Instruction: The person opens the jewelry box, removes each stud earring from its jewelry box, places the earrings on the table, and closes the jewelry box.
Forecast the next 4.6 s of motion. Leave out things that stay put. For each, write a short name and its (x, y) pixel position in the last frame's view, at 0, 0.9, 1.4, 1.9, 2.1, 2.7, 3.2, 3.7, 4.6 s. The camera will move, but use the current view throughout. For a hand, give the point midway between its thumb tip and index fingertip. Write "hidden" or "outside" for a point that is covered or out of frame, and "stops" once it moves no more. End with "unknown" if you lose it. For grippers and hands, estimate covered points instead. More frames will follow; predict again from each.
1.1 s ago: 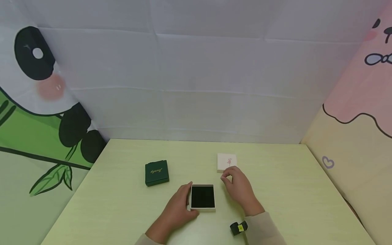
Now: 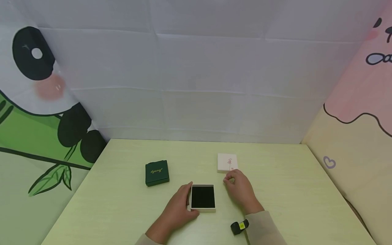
right hand: (219, 181) (217, 182) (217, 181) (217, 177) (219, 175) (223, 165) (223, 157) (219, 160) (217, 162)

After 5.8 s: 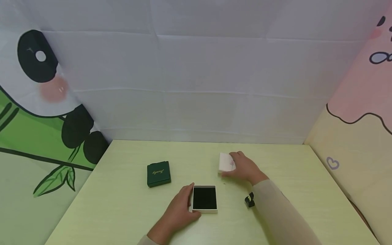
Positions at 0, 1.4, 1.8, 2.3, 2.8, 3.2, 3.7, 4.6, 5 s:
white box lid with flamingo print: (228, 162) (216, 180) (212, 185) (209, 190) (205, 195) stops
right hand: (220, 164) (207, 181) (204, 185) (201, 189) (200, 193) (198, 194) stops

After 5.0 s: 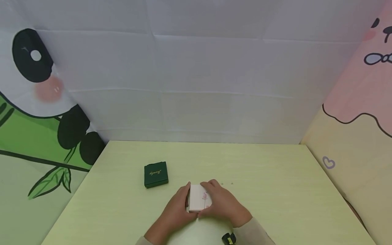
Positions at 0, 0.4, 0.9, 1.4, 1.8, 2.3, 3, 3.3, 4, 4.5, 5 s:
white box lid with flamingo print: (202, 197) (202, 198) (202, 197) (202, 197) (202, 197) (202, 194) (205, 171) (207, 162) (203, 167) stops
white box base with black insert: hidden hidden hidden hidden hidden (198, 210) (201, 184) (204, 174) (197, 181) stops
left hand: (189, 196) (189, 196) (189, 196) (189, 196) (189, 195) (188, 192) (192, 171) (193, 164) (192, 167) stops
right hand: (194, 198) (194, 197) (200, 196) (200, 197) (200, 196) (201, 192) (204, 171) (204, 164) (201, 168) stops

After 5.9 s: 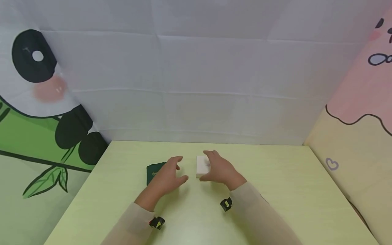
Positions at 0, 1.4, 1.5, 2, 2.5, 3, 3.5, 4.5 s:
green box lid with gold lettering: (154, 171) (154, 173) (154, 173) (155, 174) (157, 173) (161, 174) (170, 180) (188, 194)
green box base with black insert: hidden (155, 185) (155, 185) (156, 186) (158, 185) (162, 186) (170, 193) (187, 208)
left hand: (179, 166) (143, 175) (143, 175) (147, 176) (149, 175) (151, 175) (161, 180) (176, 192)
right hand: (196, 165) (157, 173) (156, 172) (155, 174) (155, 174) (158, 174) (166, 179) (184, 192)

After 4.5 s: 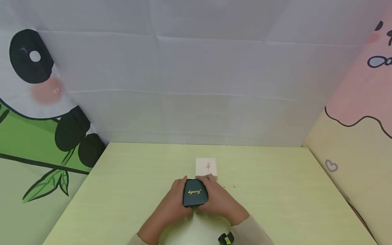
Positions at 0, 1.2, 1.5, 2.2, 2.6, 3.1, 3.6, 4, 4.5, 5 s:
green box lid with gold lettering: (195, 193) (203, 201) (204, 201) (205, 201) (204, 201) (205, 200) stops
green box base with black insert: (195, 207) (207, 215) (205, 214) (206, 211) stops
left hand: (183, 191) (192, 199) (194, 199) (192, 200) stops
right hand: (191, 191) (199, 202) (196, 200) (196, 200) (195, 200) (196, 199) stops

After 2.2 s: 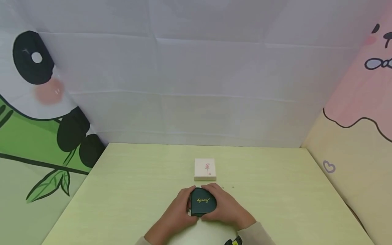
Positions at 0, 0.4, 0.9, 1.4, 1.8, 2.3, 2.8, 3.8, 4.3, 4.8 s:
green box lid with gold lettering: (203, 201) (203, 201) (203, 200) (203, 199) (203, 199) (203, 199) (203, 198) (207, 193) (213, 186) (224, 166)
right hand: (195, 200) (193, 200) (194, 199) (194, 199) (194, 199) (194, 198) (195, 197) (198, 191) (205, 184) (215, 167)

